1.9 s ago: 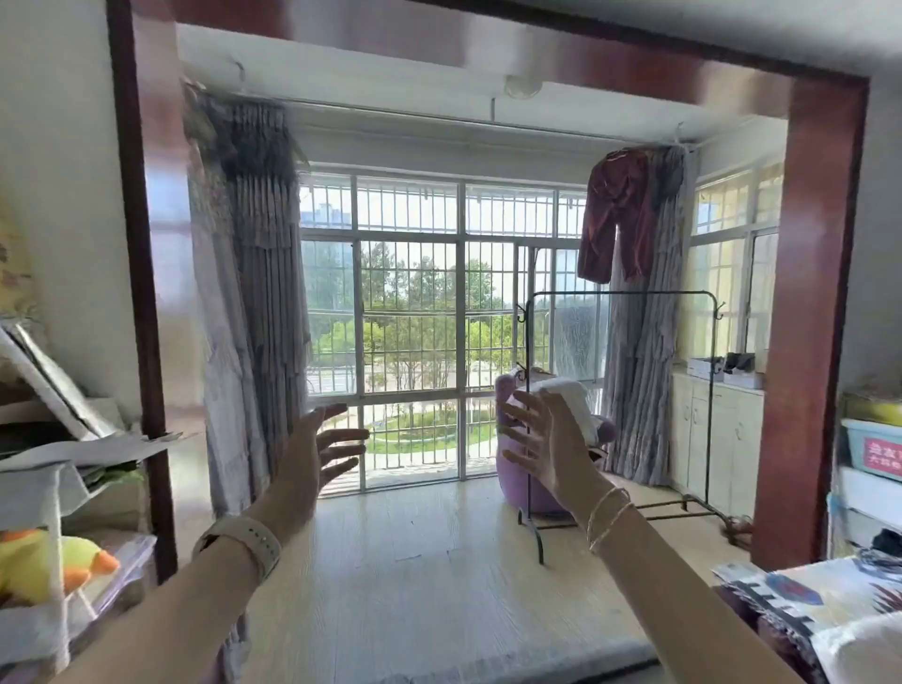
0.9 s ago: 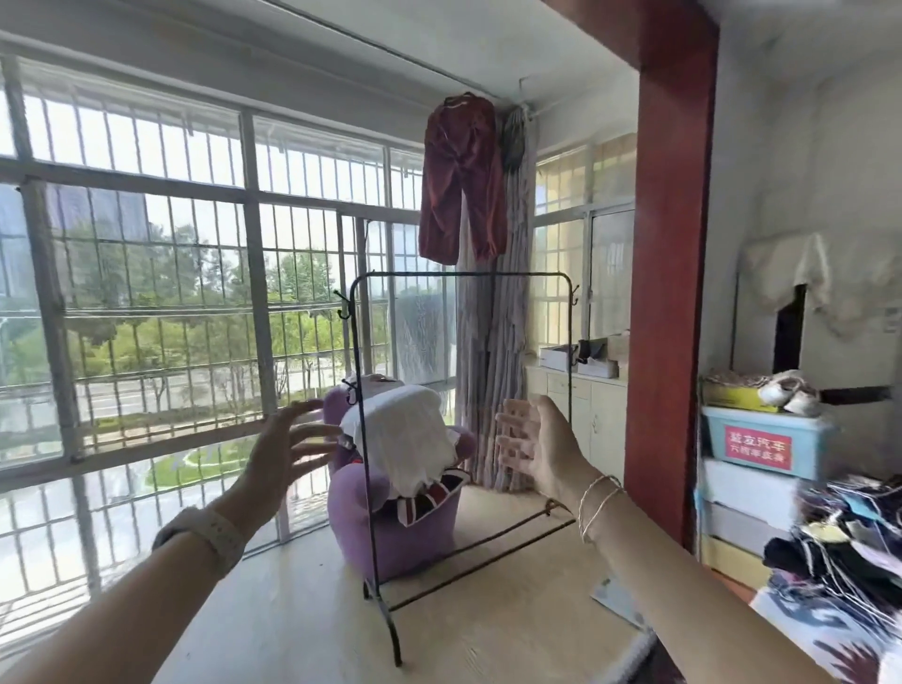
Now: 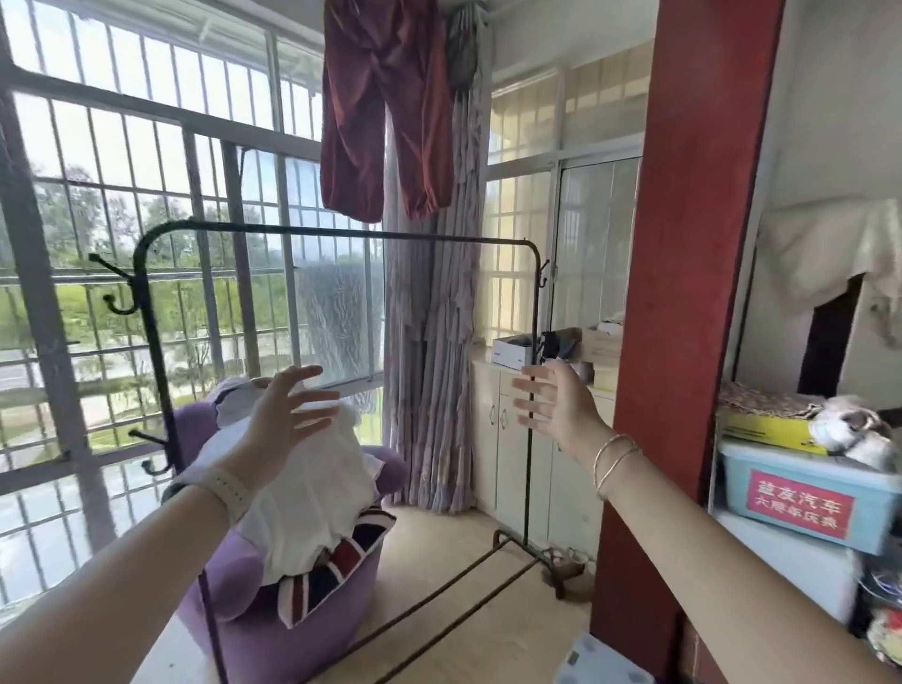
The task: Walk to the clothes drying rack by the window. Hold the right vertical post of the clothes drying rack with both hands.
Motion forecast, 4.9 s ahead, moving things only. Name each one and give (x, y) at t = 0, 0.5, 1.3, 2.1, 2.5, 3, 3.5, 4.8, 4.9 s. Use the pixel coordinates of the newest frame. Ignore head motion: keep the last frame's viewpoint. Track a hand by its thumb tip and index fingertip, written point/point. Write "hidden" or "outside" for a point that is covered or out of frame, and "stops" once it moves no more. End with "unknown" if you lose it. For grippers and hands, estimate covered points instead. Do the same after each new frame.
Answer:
black metal clothes drying rack: (381, 234) (381, 234) (381, 234) (489, 240) (468, 241) (412, 243) (364, 241) (119, 233) (83, 231)
left hand: (302, 373)/(327, 373) (381, 343)/(396, 346) (478, 288)/(484, 290) (541, 246)/(541, 250) (523, 247)/(523, 251) (484, 246)/(484, 250) (452, 245)/(455, 249) (342, 237)/(352, 244) (334, 236)/(343, 244)
right hand: (543, 367)/(519, 375) (508, 339)/(496, 344) (543, 284)/(535, 288) (539, 275)/(530, 288) (525, 275)/(518, 286) (485, 277)/(477, 287) (454, 278)/(447, 289) (356, 291)/(352, 296) (347, 292)/(341, 300)

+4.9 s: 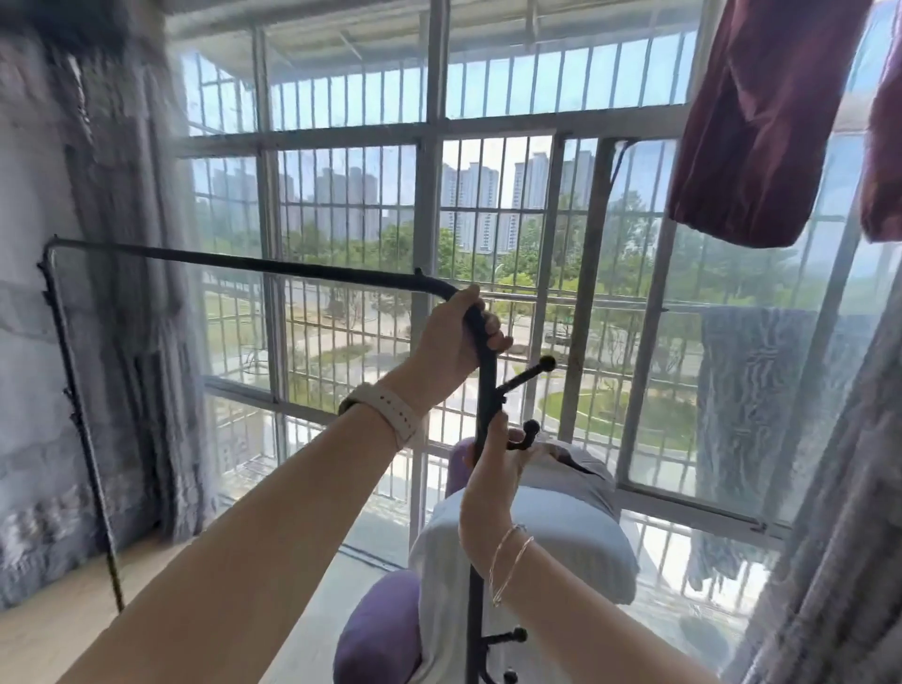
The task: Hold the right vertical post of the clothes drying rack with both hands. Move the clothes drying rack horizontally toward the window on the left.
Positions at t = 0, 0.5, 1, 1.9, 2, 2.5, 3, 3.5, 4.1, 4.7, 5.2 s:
black metal clothes drying rack: (282, 268) (175, 258) (137, 253) (88, 246) (97, 247) (267, 263) (323, 268) (323, 268) (30, 239) (60, 242) (80, 240)
left hand: (480, 293)/(478, 316) (380, 310)/(391, 322) (303, 300)/(318, 314) (200, 282)/(219, 295) (206, 281)/(224, 293) (114, 305)/(128, 312) (53, 305)/(72, 314) outside/(2, 288) outside (9, 285)/(30, 303) (55, 282)/(77, 300)
right hand: (494, 413)/(508, 420) (393, 407)/(372, 417) (317, 397)/(304, 406) (231, 359)/(215, 365) (240, 361)/(236, 363) unknown

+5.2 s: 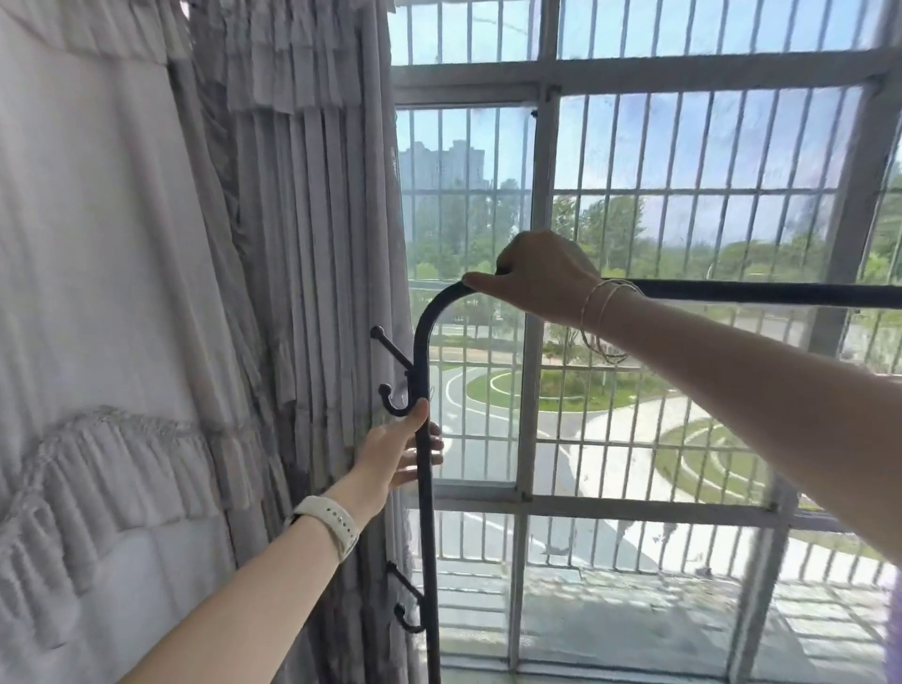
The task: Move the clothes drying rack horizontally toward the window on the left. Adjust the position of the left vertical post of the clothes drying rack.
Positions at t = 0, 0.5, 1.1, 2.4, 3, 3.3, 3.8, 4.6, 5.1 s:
black metal clothes drying rack: (719, 292) (663, 289) (573, 286) (530, 276) (536, 278) (541, 277) (545, 272) (579, 272) (579, 272)
left hand: (433, 406)/(439, 436) (408, 364)/(416, 388) (346, 340)/(354, 364) (278, 340)/(292, 359) (272, 348)/(286, 366) (278, 346)/(294, 366) (287, 343)/(299, 364) (354, 308)/(385, 334) (606, 339)/(632, 378)
right hand: (464, 271)/(524, 292) (425, 266)/(465, 279) (354, 259)/(387, 271) (290, 260)/(322, 273) (280, 261)/(311, 274) (303, 258)/(319, 277) (313, 261)/(327, 277) (461, 266)/(444, 288) (775, 327)/(734, 349)

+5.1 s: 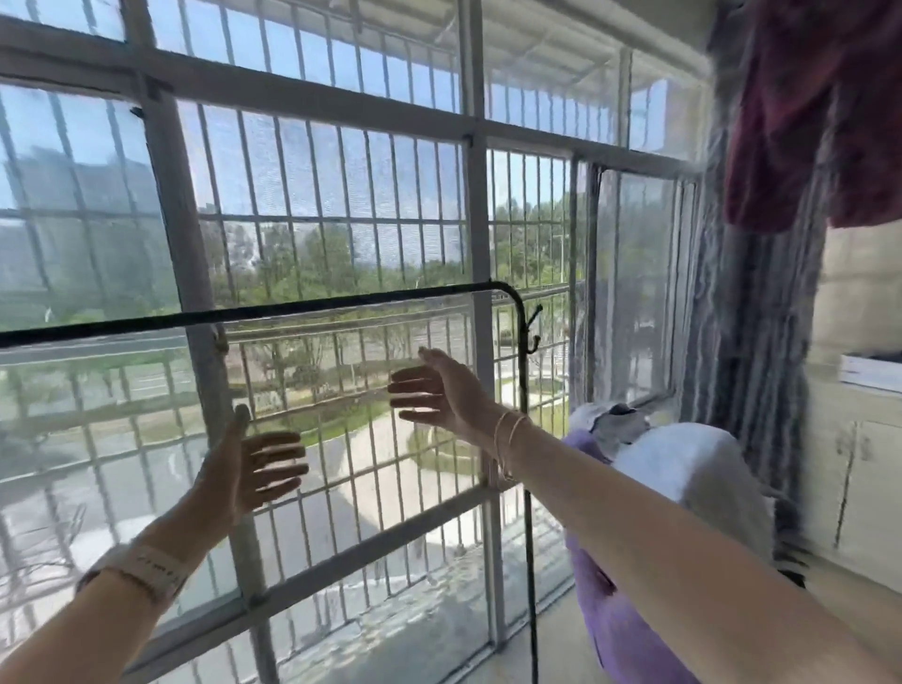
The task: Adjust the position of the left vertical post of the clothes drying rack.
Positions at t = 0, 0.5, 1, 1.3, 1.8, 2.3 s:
black metal clothes drying rack: (240, 313) (240, 313) (240, 313) (231, 312) (276, 310) (320, 305)
left hand: (252, 407)/(300, 445) (460, 364)/(484, 391) (513, 329)/(516, 343) (524, 330)/(527, 343) (545, 325)/(545, 335) (567, 320)/(567, 332)
right hand: (419, 356)/(394, 384) (542, 356)/(535, 369) (520, 340)/(502, 354) (525, 336)/(515, 348) (552, 329)/(544, 337) (570, 326)/(555, 337)

